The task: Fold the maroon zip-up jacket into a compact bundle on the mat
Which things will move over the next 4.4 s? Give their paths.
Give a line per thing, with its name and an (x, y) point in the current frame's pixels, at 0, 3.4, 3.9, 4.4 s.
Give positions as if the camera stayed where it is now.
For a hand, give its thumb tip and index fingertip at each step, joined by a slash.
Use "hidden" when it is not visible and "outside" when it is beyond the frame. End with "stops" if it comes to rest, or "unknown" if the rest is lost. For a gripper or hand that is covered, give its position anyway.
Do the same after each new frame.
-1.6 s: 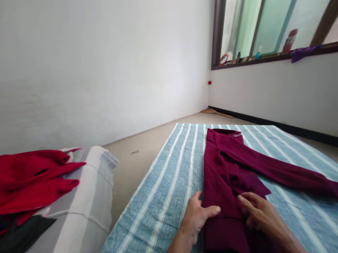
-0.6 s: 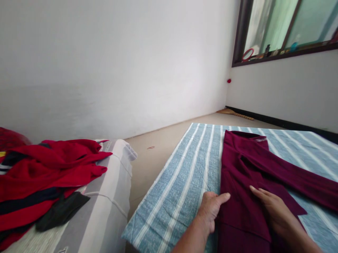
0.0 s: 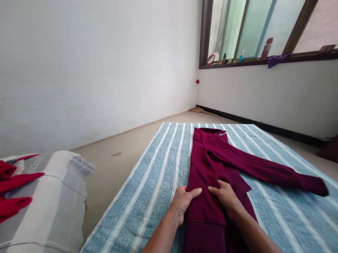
maroon zip-up jacket: (215, 177) (216, 174) (215, 172) (211, 169)
right hand: (207, 188)/(206, 184) (205, 201)/(201, 190) (207, 182)/(205, 179) (211, 171)/(209, 170)

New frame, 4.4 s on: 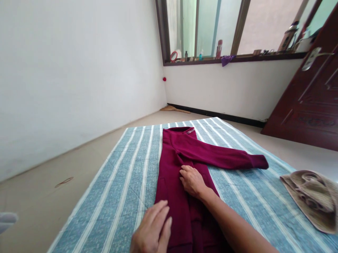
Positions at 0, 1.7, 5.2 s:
maroon zip-up jacket: (182, 176) (182, 171) (181, 163)
left hand: (169, 222)/(172, 208) (175, 213)/(178, 203) unknown
right hand: (182, 178)/(180, 177) (176, 173)/(174, 172) (175, 188)/(172, 175)

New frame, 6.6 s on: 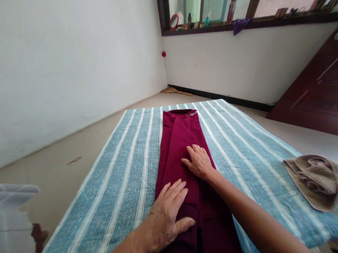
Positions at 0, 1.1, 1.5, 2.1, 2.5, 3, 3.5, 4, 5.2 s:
maroon zip-up jacket: (185, 163) (181, 145) (179, 143) (178, 140) (178, 138) (179, 139) (177, 138) stops
left hand: (193, 224)/(193, 191) (176, 124)/(174, 126) (176, 122)/(174, 120) (169, 119)/(170, 117) (171, 118)/(171, 115) (177, 121)/(176, 118) (166, 114)/(165, 114) (167, 113)/(165, 113) (177, 119)/(174, 117)
right hand: (182, 160)/(186, 149) (193, 137)/(193, 140) (192, 139)/(193, 143) (192, 140)/(192, 145) (192, 140)/(192, 144) (192, 141)/(192, 145) (185, 130)/(188, 135) stops

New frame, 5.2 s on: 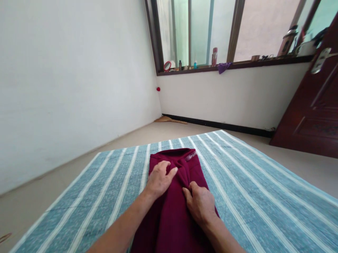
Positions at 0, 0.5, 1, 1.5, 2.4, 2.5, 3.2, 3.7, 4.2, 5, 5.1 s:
maroon zip-up jacket: (175, 201) (179, 201) (182, 201) (184, 202) (183, 207) (183, 206) (182, 206) (181, 203) stops
left hand: (173, 168)/(169, 163) (180, 178)/(174, 167) (182, 178)/(175, 166) (182, 175)/(173, 165) unknown
right hand: (187, 189)/(189, 194) (192, 155)/(193, 153) (194, 153)/(196, 156) (195, 154)/(198, 152) (192, 152)/(196, 155) (193, 153)/(196, 155) (194, 166)/(193, 163) (201, 178)/(207, 179) (200, 174)/(205, 179) (202, 171)/(203, 175) (202, 172)/(204, 175)

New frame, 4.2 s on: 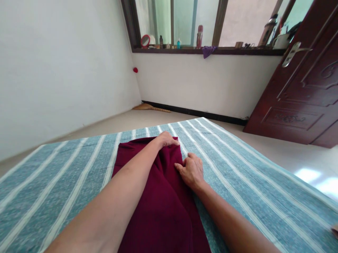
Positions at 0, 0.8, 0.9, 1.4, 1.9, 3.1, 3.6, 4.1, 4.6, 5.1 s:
maroon zip-up jacket: (156, 194) (155, 195) (156, 195) (156, 199) (155, 208) outside outside hidden outside outside
left hand: (180, 145)/(173, 144) (176, 139)/(173, 142) (176, 138)/(173, 140) (175, 149)/(179, 149) (171, 169)/(167, 159) unknown
right hand: (176, 164)/(181, 168) (178, 160)/(180, 164) (179, 161)/(181, 165) (185, 163)/(180, 157) (183, 163)/(182, 163) unknown

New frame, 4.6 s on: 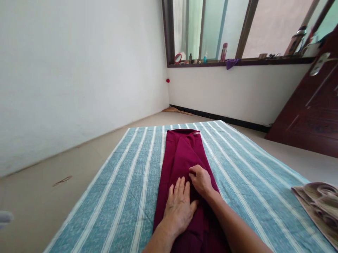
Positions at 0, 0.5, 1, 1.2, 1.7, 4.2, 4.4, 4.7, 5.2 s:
maroon zip-up jacket: (187, 179) (186, 177) (186, 177) (186, 178) (186, 178) (187, 182) (188, 184) (189, 187) (191, 190)
left hand: (195, 201)/(189, 183) (197, 200)/(189, 182) (197, 200)/(190, 183) (197, 200)/(190, 183) (198, 201)/(191, 185) (194, 200)/(189, 183) (197, 198)/(190, 181) (196, 197)/(190, 182) outside
right hand: (190, 173)/(187, 173) (187, 172)/(186, 177) (194, 166)/(192, 170) (184, 171)/(182, 176) (178, 177)/(179, 182) outside outside outside outside

